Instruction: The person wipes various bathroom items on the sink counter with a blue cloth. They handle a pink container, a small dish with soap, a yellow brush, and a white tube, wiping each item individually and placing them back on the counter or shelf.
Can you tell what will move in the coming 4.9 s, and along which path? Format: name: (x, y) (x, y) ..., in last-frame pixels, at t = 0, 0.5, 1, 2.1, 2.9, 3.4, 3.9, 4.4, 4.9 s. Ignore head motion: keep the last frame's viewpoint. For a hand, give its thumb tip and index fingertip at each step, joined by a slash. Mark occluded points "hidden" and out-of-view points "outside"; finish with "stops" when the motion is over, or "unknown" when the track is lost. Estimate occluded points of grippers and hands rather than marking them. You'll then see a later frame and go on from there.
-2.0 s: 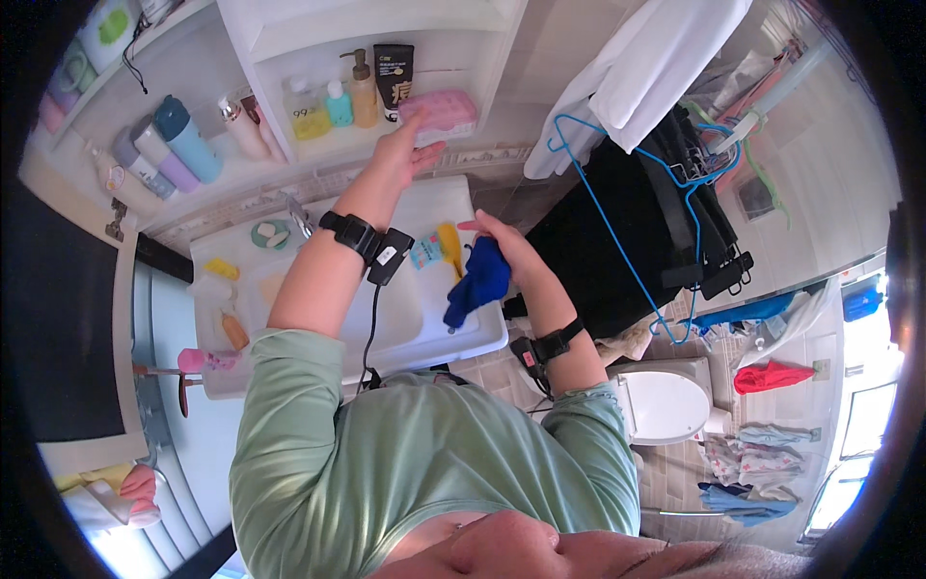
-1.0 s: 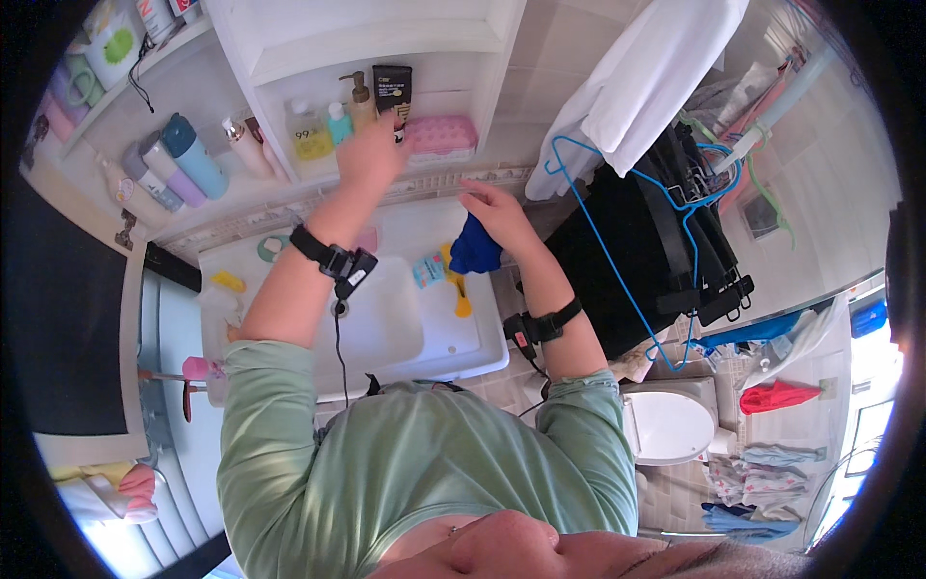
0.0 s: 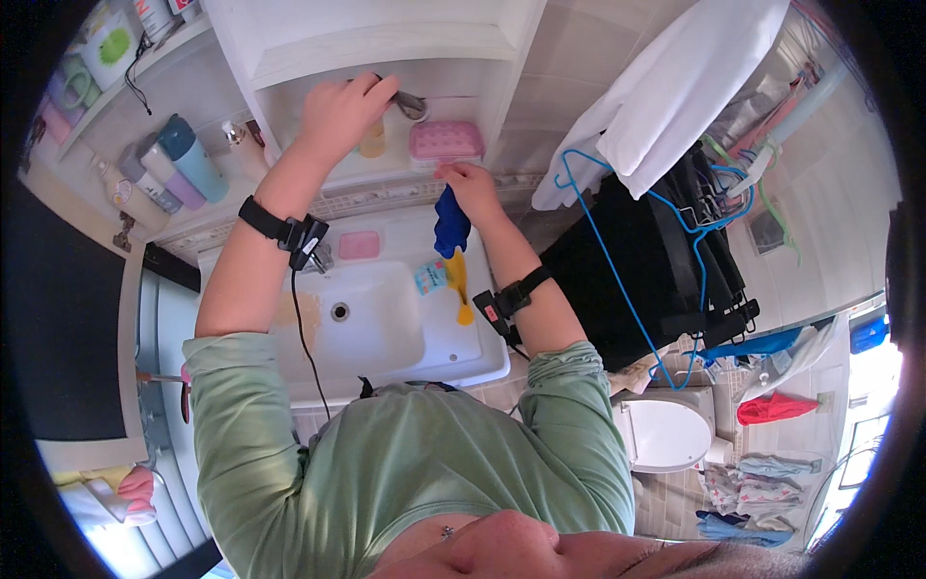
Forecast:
blue cloth: (451, 223) (453, 222) (456, 243) (501, 296) (496, 307) (488, 328) (489, 341) stops
black tube: (404, 103) (346, 173) (321, 192) (269, 11) (267, 3) hidden hidden hidden hidden
light blue sachet: (430, 276) (430, 276) (430, 276) (430, 276) (430, 276) (430, 276) (433, 276) (391, 238) (355, 235)
left hand: (383, 106)/(388, 86) (302, 188)/(302, 166) (288, 180)/(279, 158) outside (283, 60)/(303, 34) (356, 338)/(350, 331) (428, 289)/(417, 293) (378, 245)/(376, 248) (351, 238)/(345, 242)
right hand: (440, 166)/(438, 176) (445, 158)/(449, 172) (433, 192)/(445, 201) (488, 245)/(488, 260) (486, 258)/(484, 271) (493, 283)/(483, 296) (512, 309)/(502, 317) stops

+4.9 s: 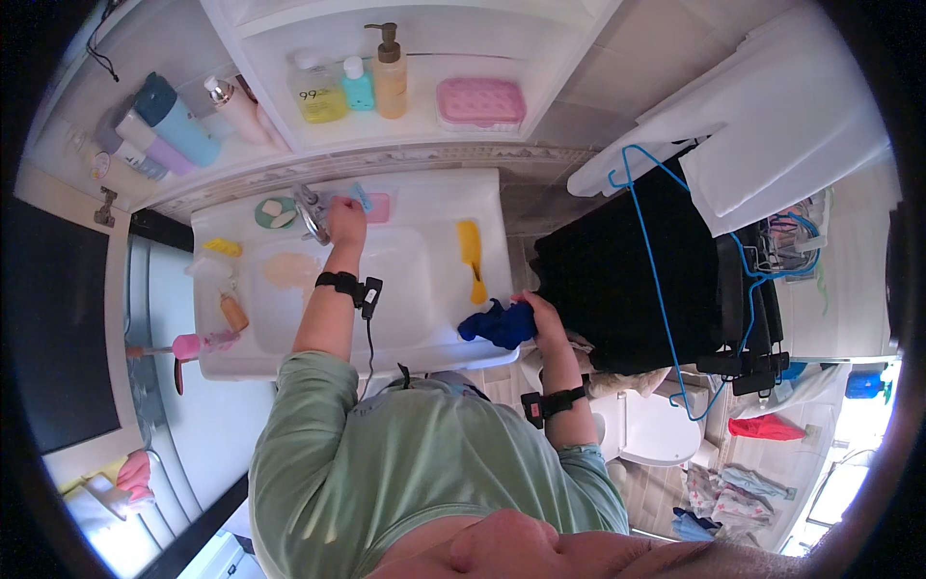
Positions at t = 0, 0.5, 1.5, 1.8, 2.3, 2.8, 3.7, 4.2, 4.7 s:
blue cloth: (501, 323) (518, 317) (527, 343) (470, 292) (377, 283) (387, 293) (362, 266) (371, 272) (404, 264)
light blue sachet: (360, 198) (436, 236) (441, 250) stops
translucent pink tray: (375, 208) (375, 208) (387, 226) (395, 266) (301, 286) (277, 284) (357, 302) (360, 292) (362, 281)
left hand: (355, 200)/(348, 204) (420, 242)/(416, 244) (384, 231)/(386, 234) (388, 274)/(391, 271) (298, 293)/(297, 283) (280, 288)/(278, 278) (364, 274)/(378, 271) (354, 256)/(364, 263) (352, 266)/(359, 274)
right hand: (526, 290)/(514, 297) (544, 283)/(529, 284) (561, 298)/(542, 304) (492, 250)/(477, 249) (390, 243)/(382, 245) (387, 252)/(383, 254) (356, 288)/(354, 261) (365, 307)/(365, 277) (407, 272)/(412, 262)

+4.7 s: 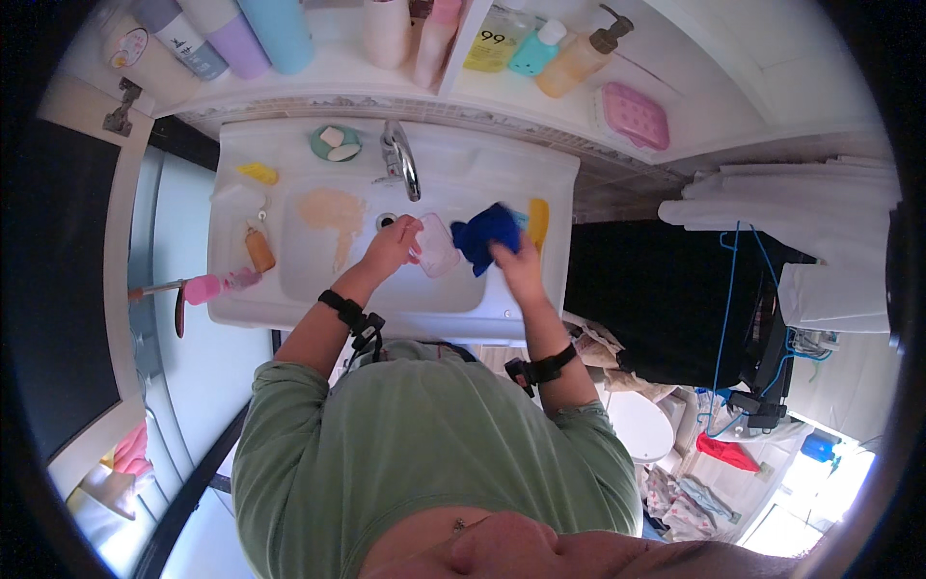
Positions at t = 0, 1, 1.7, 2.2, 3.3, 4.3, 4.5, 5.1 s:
blue cloth: (486, 236) (470, 262) (457, 262) (485, 230) (485, 230) (454, 229) (457, 236) (458, 261)
translucent pink tray: (434, 243) (442, 234) (433, 220) (453, 218) (438, 241) (438, 254) (440, 253) (440, 234)
left hand: (420, 222)/(421, 230) (413, 215)/(424, 225) (413, 217)/(421, 217) (457, 240)/(449, 247) (422, 199)/(445, 210) (437, 198)/(457, 219) (443, 198)/(464, 216) (440, 203)/(454, 210)
right hand: (491, 246)/(493, 236) (493, 234)/(476, 230) (478, 242)/(459, 239) (480, 227)/(483, 216) (472, 247)/(491, 223) (464, 252)/(462, 237) (454, 260)/(457, 246) (461, 266)/(458, 246)

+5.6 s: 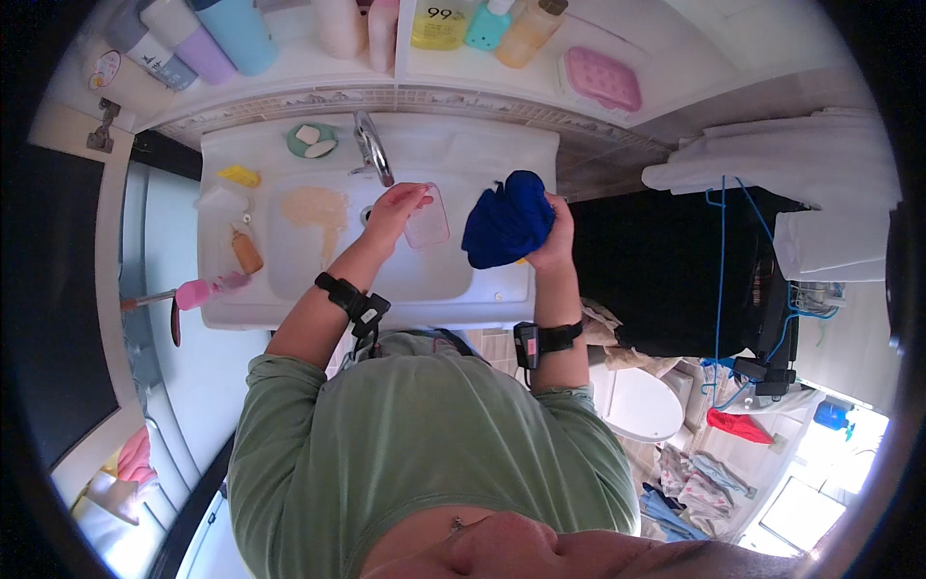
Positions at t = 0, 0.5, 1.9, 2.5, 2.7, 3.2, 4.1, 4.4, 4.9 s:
blue cloth: (508, 221) (441, 237) (481, 221) (449, 259) (494, 266) (530, 275) (545, 286) (547, 289) (554, 291)
light blue sachet: (498, 208) (498, 208) (498, 208) (498, 208) (498, 208) (498, 208) (498, 208) (498, 208) (485, 182)
translucent pink tray: (427, 216) (428, 205) (444, 220) (450, 207) (454, 216) (432, 202) (420, 145) stops
left hand: (421, 189)/(427, 188) (420, 169)/(428, 177) (466, 185)/(505, 199) (468, 190)/(498, 208) (465, 192)/(484, 207) (410, 199)/(415, 201) (392, 166)/(390, 165) (476, 222)/(466, 229) (468, 191)/(457, 192)
right hand: (548, 193)/(522, 184) (446, 212)/(439, 196) (470, 240)/(491, 211) (460, 289)/(451, 259) (499, 283)/(492, 253) (530, 267)/(530, 249) (546, 283)/(546, 268) (550, 286)/(549, 271) (557, 286)/(556, 272)

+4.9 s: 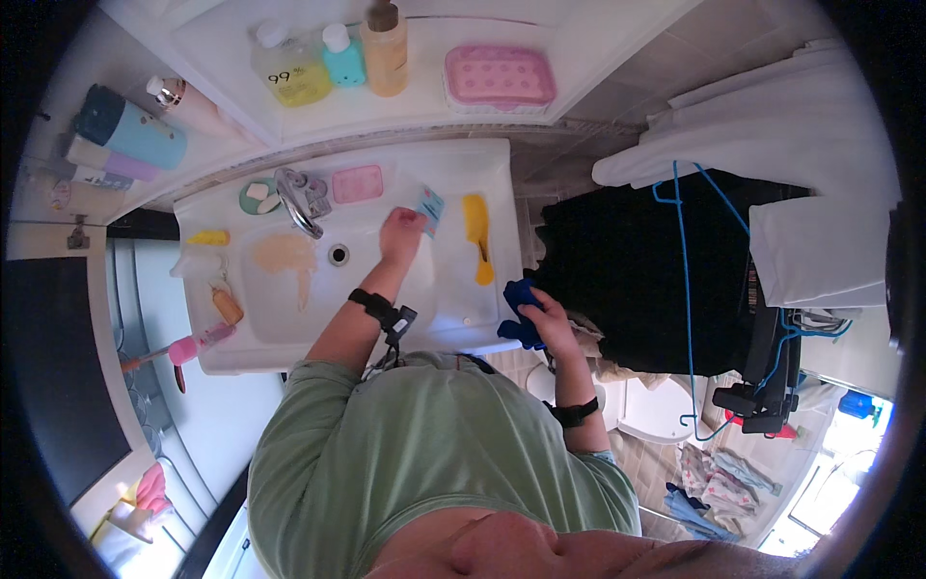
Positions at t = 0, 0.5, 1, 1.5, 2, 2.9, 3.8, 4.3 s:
light blue sachet: (430, 208) (367, 191) (358, 165) (355, 166) (351, 173) (359, 180) (363, 179) (369, 181)
left hand: (423, 216)/(414, 219) (350, 190)/(355, 194) (358, 181)/(349, 181) (349, 170)/(333, 167) (367, 186)/(357, 185) (365, 208)/(357, 191) (377, 199)/(352, 169) (379, 201)/(357, 172)

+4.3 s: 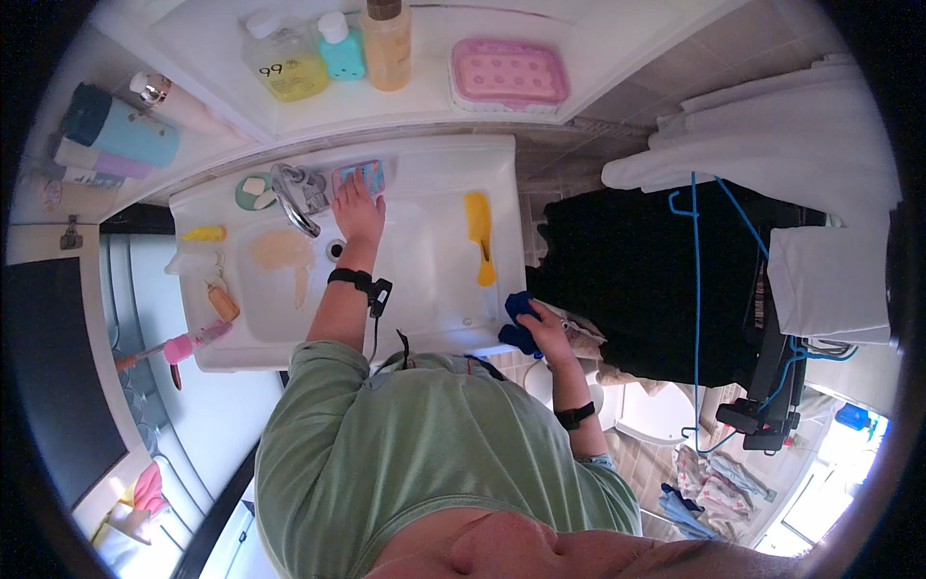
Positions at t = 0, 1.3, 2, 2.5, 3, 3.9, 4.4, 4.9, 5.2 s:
blue cloth: (518, 321) (474, 294) (362, 316) (358, 316) (369, 317) (270, 316) (256, 304) (249, 289) (255, 281)
pale pink tube: (211, 333) (211, 333) (211, 333) (212, 328) (214, 322) (251, 309) (284, 335) (274, 304) (297, 330)
left hand: (378, 197)/(356, 167) (336, 302)/(337, 273) (231, 356)/(225, 344) (220, 327)/(218, 324) (206, 331)/(198, 327) (241, 275)/(262, 273) (224, 267)/(263, 268) (224, 264)/(259, 247) (228, 259)/(276, 258)
right hand: (520, 316)/(523, 302) (484, 287)/(478, 261) (360, 303)/(360, 281) (355, 302)/(355, 278) (363, 303)/(361, 283) (281, 346)/(269, 326) (268, 341)/(258, 314) (264, 324)/(251, 289) (274, 317)/(259, 294)

